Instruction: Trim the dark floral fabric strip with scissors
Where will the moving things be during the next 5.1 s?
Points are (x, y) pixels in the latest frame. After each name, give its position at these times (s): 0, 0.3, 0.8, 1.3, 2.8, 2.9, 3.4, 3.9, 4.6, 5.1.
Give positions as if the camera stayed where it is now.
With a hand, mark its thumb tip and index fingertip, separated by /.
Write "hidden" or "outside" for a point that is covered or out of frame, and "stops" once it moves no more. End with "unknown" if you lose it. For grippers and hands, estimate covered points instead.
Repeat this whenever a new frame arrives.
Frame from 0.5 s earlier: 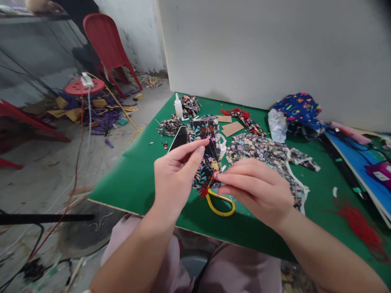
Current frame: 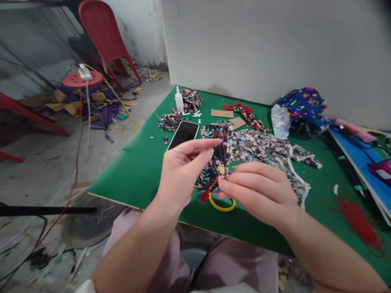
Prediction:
dark floral fabric strip with red tassel: (214, 159) (215, 160) (216, 166) (212, 162) (200, 130) (202, 129) (209, 129) (207, 130) (120, 112) (100, 116)
scissors with yellow and red handles: (217, 196) (217, 196) (217, 196) (217, 196) (217, 196) (217, 196) (217, 196) (217, 196) (209, 187) (232, 191)
left hand: (215, 149)/(217, 142) (214, 153)/(220, 147) (219, 155)/(223, 148) (217, 149)/(218, 143) (212, 143)/(209, 138) (214, 145)/(211, 139) (219, 151)/(215, 148) (219, 150)/(215, 146) (138, 115)/(136, 123) (131, 127)/(132, 135)
right hand: (223, 189)/(222, 187) (225, 190)/(224, 188) (226, 190)/(223, 192) (232, 199)/(221, 183) (219, 175)/(222, 173) (218, 174)/(222, 171) (218, 172)/(227, 175) (218, 171)/(230, 176) (223, 193)/(219, 185) (241, 257)/(209, 165)

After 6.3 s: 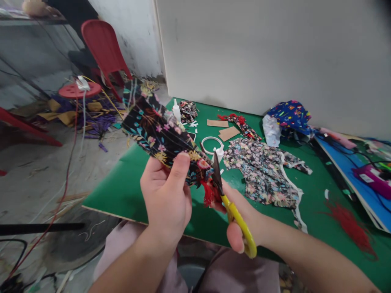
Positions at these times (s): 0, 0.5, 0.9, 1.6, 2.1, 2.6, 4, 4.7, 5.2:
left hand: (184, 150)/(179, 149) (188, 150)/(183, 150) (186, 152)/(181, 145) (186, 148)/(180, 138) (183, 147)/(178, 137) (185, 147)/(180, 139) (186, 148)/(181, 141) stops
right hand: (235, 252)/(205, 199) (238, 238)/(203, 200) (226, 224)/(212, 204) (244, 249)/(209, 202) (236, 245)/(210, 198) (231, 243)/(207, 197) (210, 207)/(212, 202) (223, 241)/(210, 198) (218, 232)/(209, 198)

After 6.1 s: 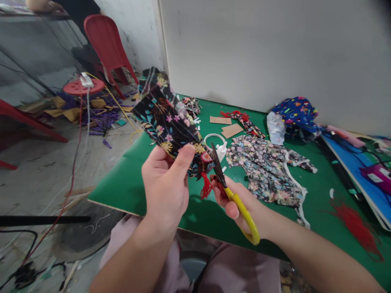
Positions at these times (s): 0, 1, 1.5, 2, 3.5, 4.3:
scissors with yellow and red handles: (230, 193) (230, 193) (229, 193) (228, 193) (249, 194) (235, 199)
left hand: (192, 143)/(187, 136) (189, 142)/(185, 137) (191, 142)/(186, 138) (190, 142)/(185, 138) (185, 140)/(179, 130) (196, 146)/(191, 145)
right hand: (215, 209)/(218, 200) (218, 211)/(213, 197) (215, 210)/(217, 200) (209, 205)/(218, 201) (255, 248)/(225, 175) (253, 254)/(210, 183)

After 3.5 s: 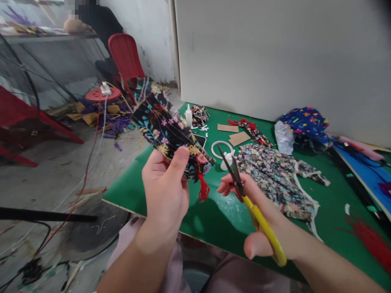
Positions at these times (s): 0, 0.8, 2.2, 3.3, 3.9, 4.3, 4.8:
dark floral fabric strip with red tassel: (167, 132) (178, 134) (178, 131) (175, 130) (177, 131) stops
scissors with yellow and red handles: (249, 203) (234, 208) stops
left hand: (185, 145)/(181, 135) (196, 151)/(191, 150) (196, 151)/(189, 148) (196, 152)/(187, 147) (197, 154)/(188, 149) stops
right hand: (252, 263)/(225, 182) (249, 269)/(209, 189) (261, 270)/(210, 195) (259, 287)/(210, 195) (257, 269)/(208, 198) (243, 254)/(209, 200) (258, 264)/(206, 198)

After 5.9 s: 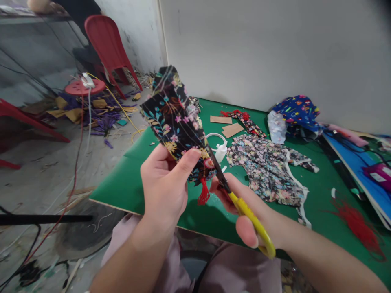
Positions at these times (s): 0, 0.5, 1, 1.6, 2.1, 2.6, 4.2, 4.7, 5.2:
dark floral fabric strip with red tassel: (177, 126) (177, 126) (177, 127) (178, 127) (178, 127) (178, 127) (178, 127) (178, 127) (185, 136)
scissors with yellow and red handles: (234, 199) (234, 199) (234, 199) (235, 199) (234, 199) (233, 198) (235, 199) (234, 199) (240, 186)
right hand: (246, 241)/(210, 196) (226, 213)/(211, 197) unknown

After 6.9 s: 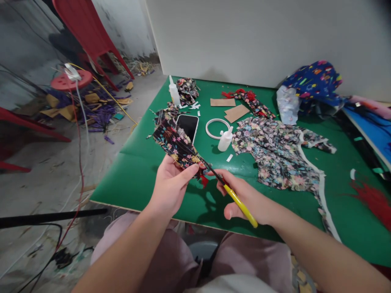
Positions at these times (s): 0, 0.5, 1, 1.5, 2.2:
dark floral fabric strip with red tassel: (177, 145) (179, 144) (185, 145) (190, 145) (193, 146)
left hand: (199, 165)/(188, 154) (201, 164)/(189, 154) (205, 165)/(194, 153) (211, 165)/(198, 154) (213, 164)/(201, 152)
right hand: (222, 218)/(209, 177) (231, 213)/(208, 180) (234, 211)/(209, 182) (237, 208)/(210, 181) (235, 204)/(214, 184)

